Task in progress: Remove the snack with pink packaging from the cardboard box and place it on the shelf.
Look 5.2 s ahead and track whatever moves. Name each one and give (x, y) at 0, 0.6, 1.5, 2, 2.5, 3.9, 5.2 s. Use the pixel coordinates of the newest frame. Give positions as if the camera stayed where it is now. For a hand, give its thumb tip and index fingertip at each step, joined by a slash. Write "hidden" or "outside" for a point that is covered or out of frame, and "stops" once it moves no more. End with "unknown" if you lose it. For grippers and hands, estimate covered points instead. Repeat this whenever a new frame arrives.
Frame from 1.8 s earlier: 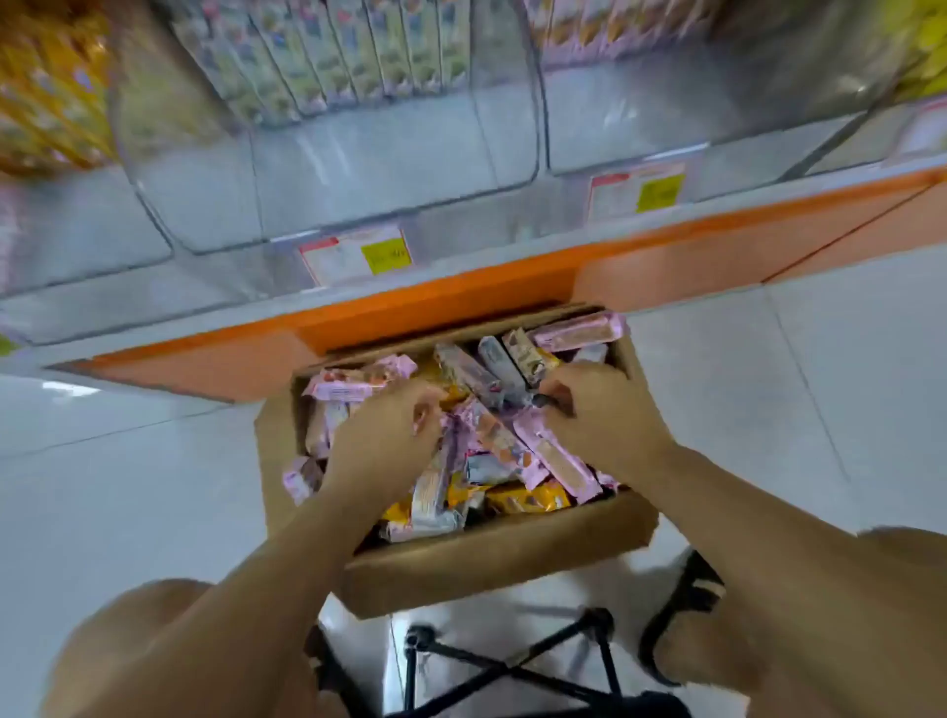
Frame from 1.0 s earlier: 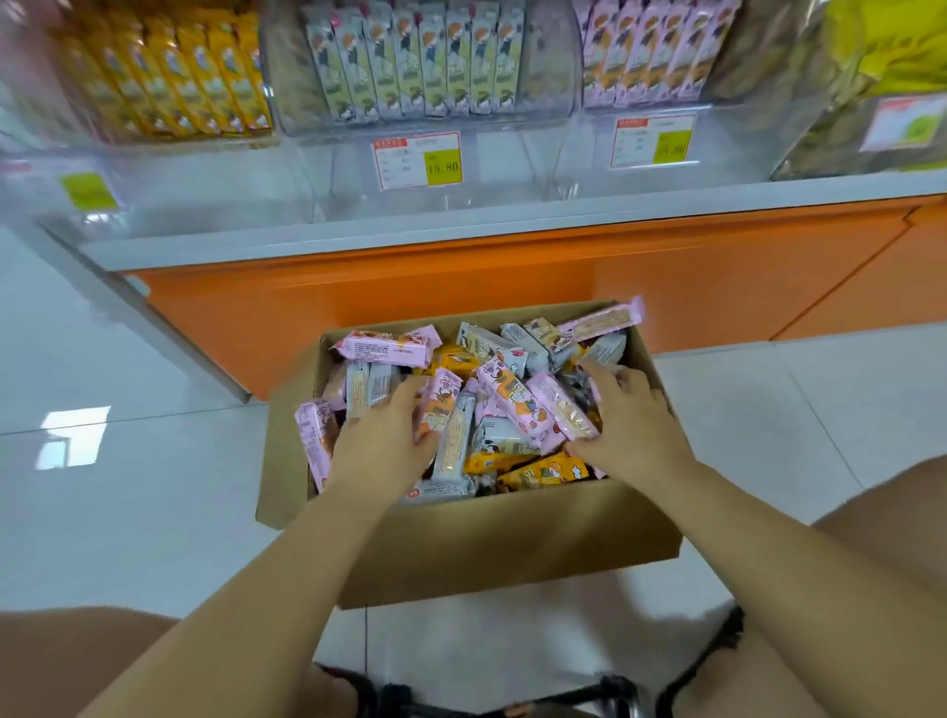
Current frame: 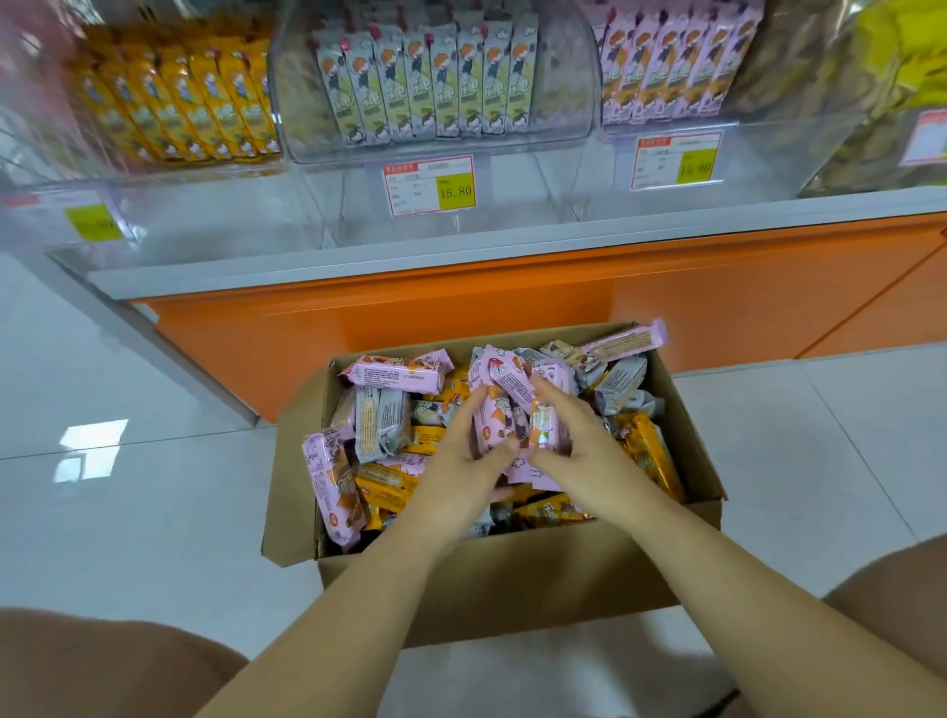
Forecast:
bunch of pink snack packs: (515, 407) (510, 400) outside outside (782, 16) (749, 117) (773, 100)
left hand: (517, 430)/(488, 372) (510, 424)/(488, 369) (762, 67)/outside (762, 10)/outside (701, 62)/(718, 41) (642, 132)/(673, 127) (702, 159)/(699, 150)
right hand: (523, 441)/(531, 363) (524, 410)/(522, 351) (709, 72)/outside (746, 2)/outside (769, 65)/outside (789, 4)/outside (814, 24)/(811, 1)

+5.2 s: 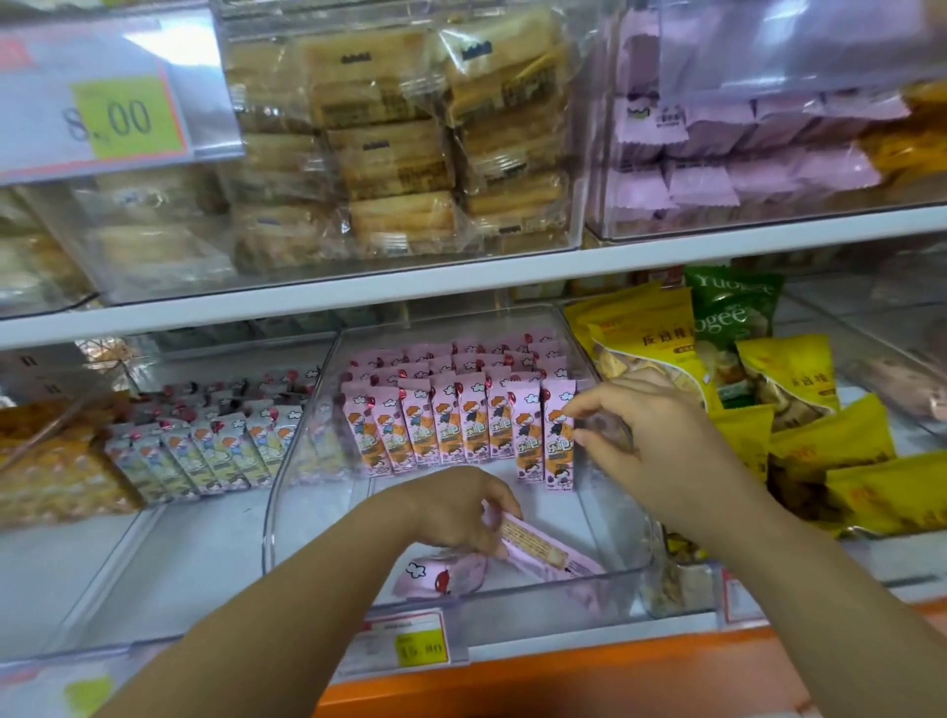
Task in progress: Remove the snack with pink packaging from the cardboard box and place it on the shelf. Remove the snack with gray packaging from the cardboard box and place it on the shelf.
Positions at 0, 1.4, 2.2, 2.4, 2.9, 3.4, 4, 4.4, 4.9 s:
bunch of pink snack packs: (536, 533) (505, 468) (462, 438) (509, 437) (518, 436) stops
left hand: (510, 550)/(522, 520) (475, 548)/(474, 535) (413, 424)/(404, 388) (448, 434)/(440, 392) (473, 430)/(456, 378) (274, 694)/(272, 676) outside outside outside
right hand: (576, 436)/(561, 420) (519, 465)/(503, 444) (471, 455)/(468, 424) (560, 407)/(558, 379) (563, 419)/(560, 396) outside outside outside outside

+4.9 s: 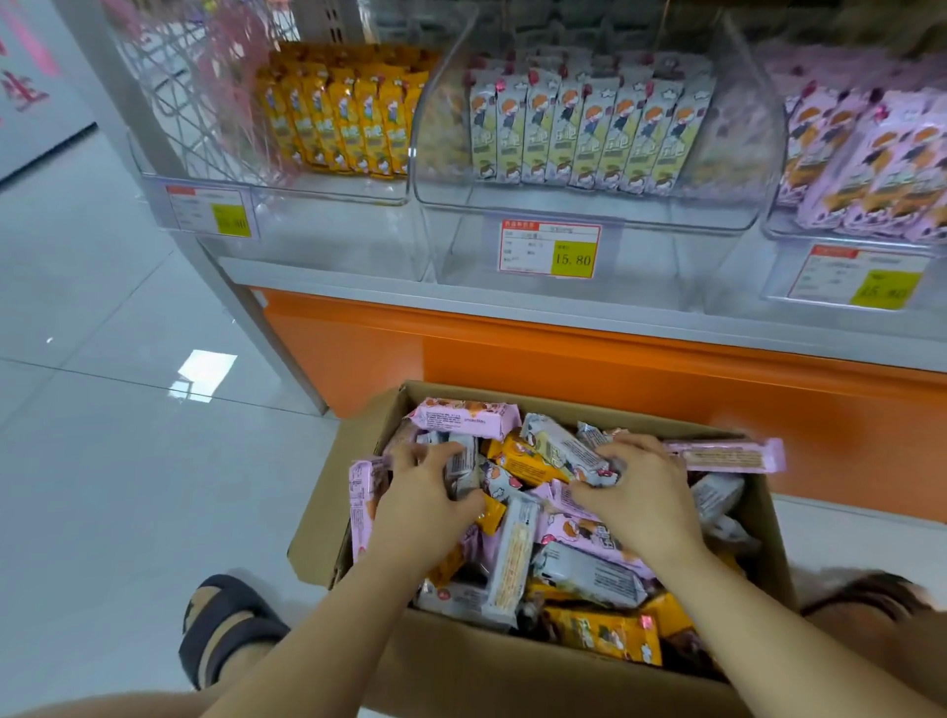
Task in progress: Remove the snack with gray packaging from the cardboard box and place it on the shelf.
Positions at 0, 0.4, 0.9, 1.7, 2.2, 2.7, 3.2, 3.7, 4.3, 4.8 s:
bunch of gray snack packs: (555, 449) (565, 456) (545, 494) (671, 161) (529, 165) (515, 147) (544, 141) (540, 97) (527, 68) (511, 122)
left hand: (477, 486)/(459, 437) (477, 496)/(475, 451) (521, 521)/(493, 479) (591, 224)/(581, 152) (496, 158)/(493, 121) (530, 175)/(521, 84) (527, 160)/(518, 118) (477, 122)/(503, 66) (477, 85)/(474, 24) (490, 101)/outside
right hand: (568, 483)/(590, 448) (591, 492)/(610, 452) (579, 533)/(600, 495) (734, 213)/(782, 143) (571, 204)/(592, 196) (517, 114)/(514, 104) (567, 156)/(565, 95) (564, 112)/(587, 53) (575, 68)/outside (501, 110)/(496, 56)

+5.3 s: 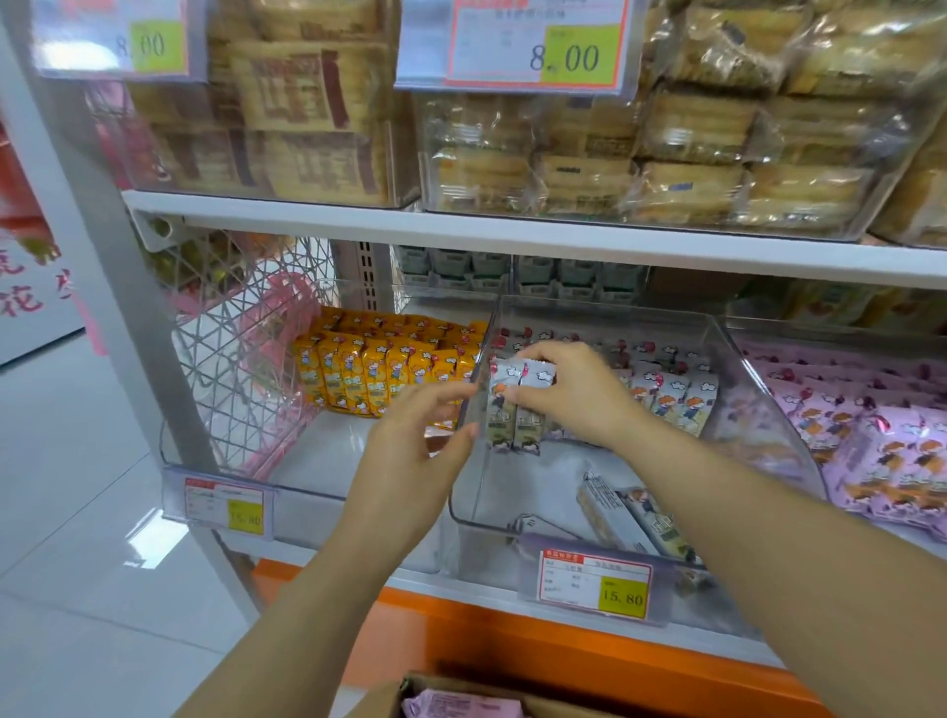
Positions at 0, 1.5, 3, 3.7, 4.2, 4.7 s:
bunch of gray snack packs: (518, 406) (579, 437) (534, 420) (539, 417) (549, 420) (553, 412)
left hand: (479, 420)/(489, 384) (567, 470)/(547, 425) (495, 451)/(506, 423) stops
right hand: (503, 389)/(508, 359) (568, 450)/(580, 388) (557, 401)/(564, 368) (629, 510)/(639, 481) (566, 415)/(604, 380) (517, 534)/(516, 498)

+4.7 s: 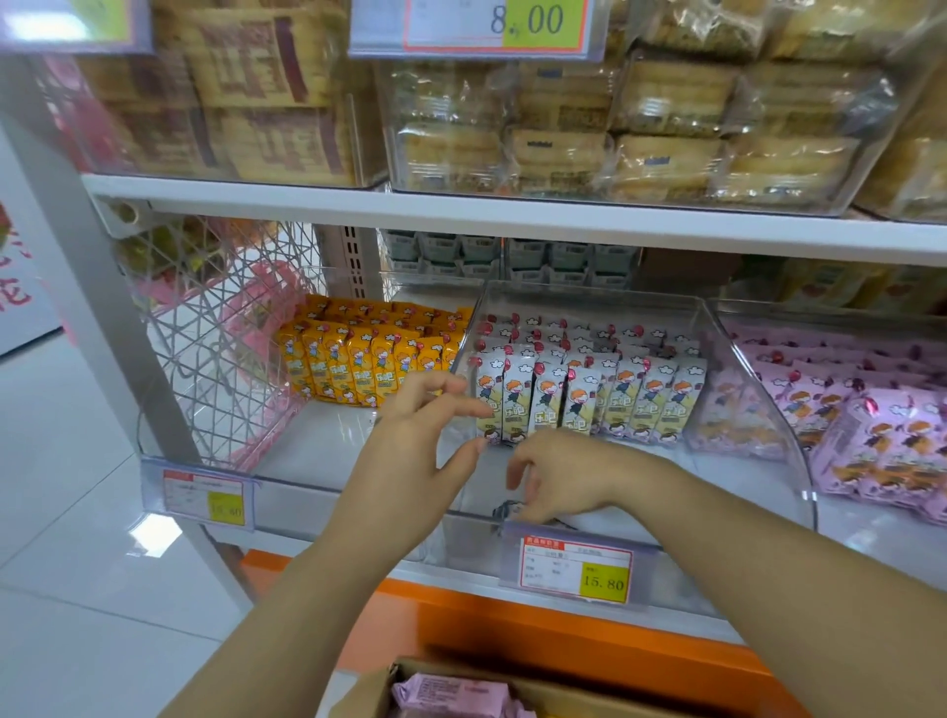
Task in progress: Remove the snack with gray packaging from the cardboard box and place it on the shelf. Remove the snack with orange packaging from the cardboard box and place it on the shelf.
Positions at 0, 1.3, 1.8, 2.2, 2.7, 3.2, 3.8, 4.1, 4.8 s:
bunch of gray snack packs: (536, 398) (554, 437) (563, 413) (558, 412) stops
left hand: (479, 442)/(491, 416) (551, 413)/(537, 360) (488, 385)/(507, 361) (488, 398)/(507, 377) (480, 441)/(503, 419) (473, 439)/(494, 421) (557, 665)/(586, 649) outside outside
right hand: (502, 521)/(502, 485) (555, 460)/(558, 408) (616, 409)/(629, 409) (615, 402)/(630, 364) (626, 423)/(618, 378) (622, 417)/(609, 371) (646, 645)/(622, 621) outside outside

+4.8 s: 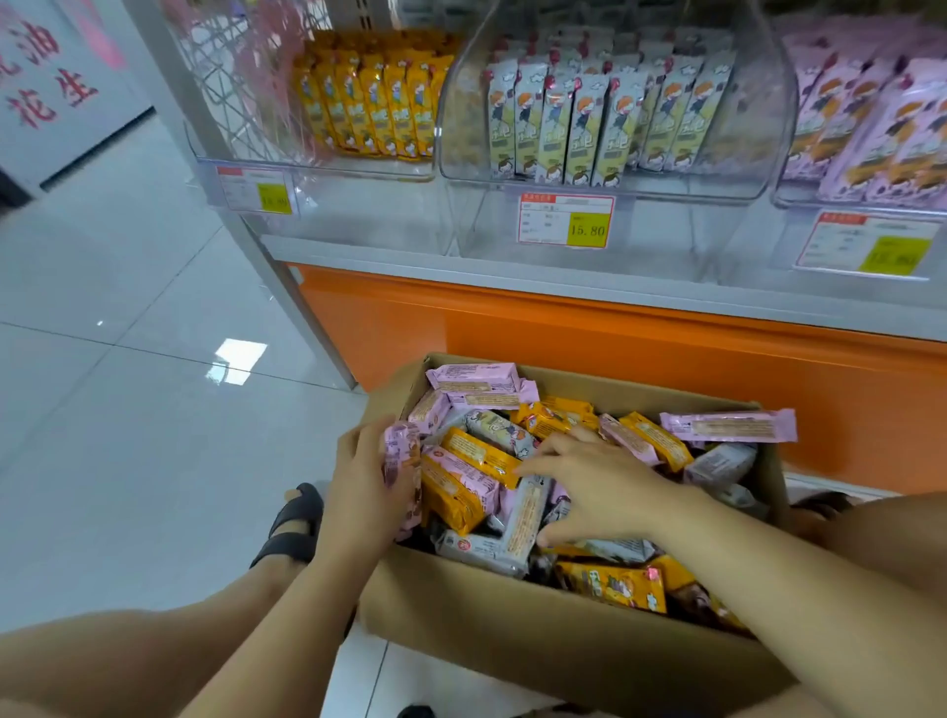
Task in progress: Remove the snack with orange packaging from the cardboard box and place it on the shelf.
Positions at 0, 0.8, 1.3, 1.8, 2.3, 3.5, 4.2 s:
bunch of orange snack packs: (518, 440) (523, 409) (528, 429) (527, 427) (521, 428) (554, 423) (541, 400)
left hand: (408, 458)/(393, 412) (441, 533)/(456, 486) (498, 442)/(498, 410) (494, 442)/(495, 410) (502, 454)/(511, 421) (512, 434)/(523, 403) (512, 422)/(518, 366)
right hand: (527, 527)/(505, 458) (530, 396)/(532, 361) (564, 437)/(562, 390) (555, 448)/(565, 397) (535, 447)/(541, 411) (554, 467)/(570, 382) (547, 446)/(549, 380)

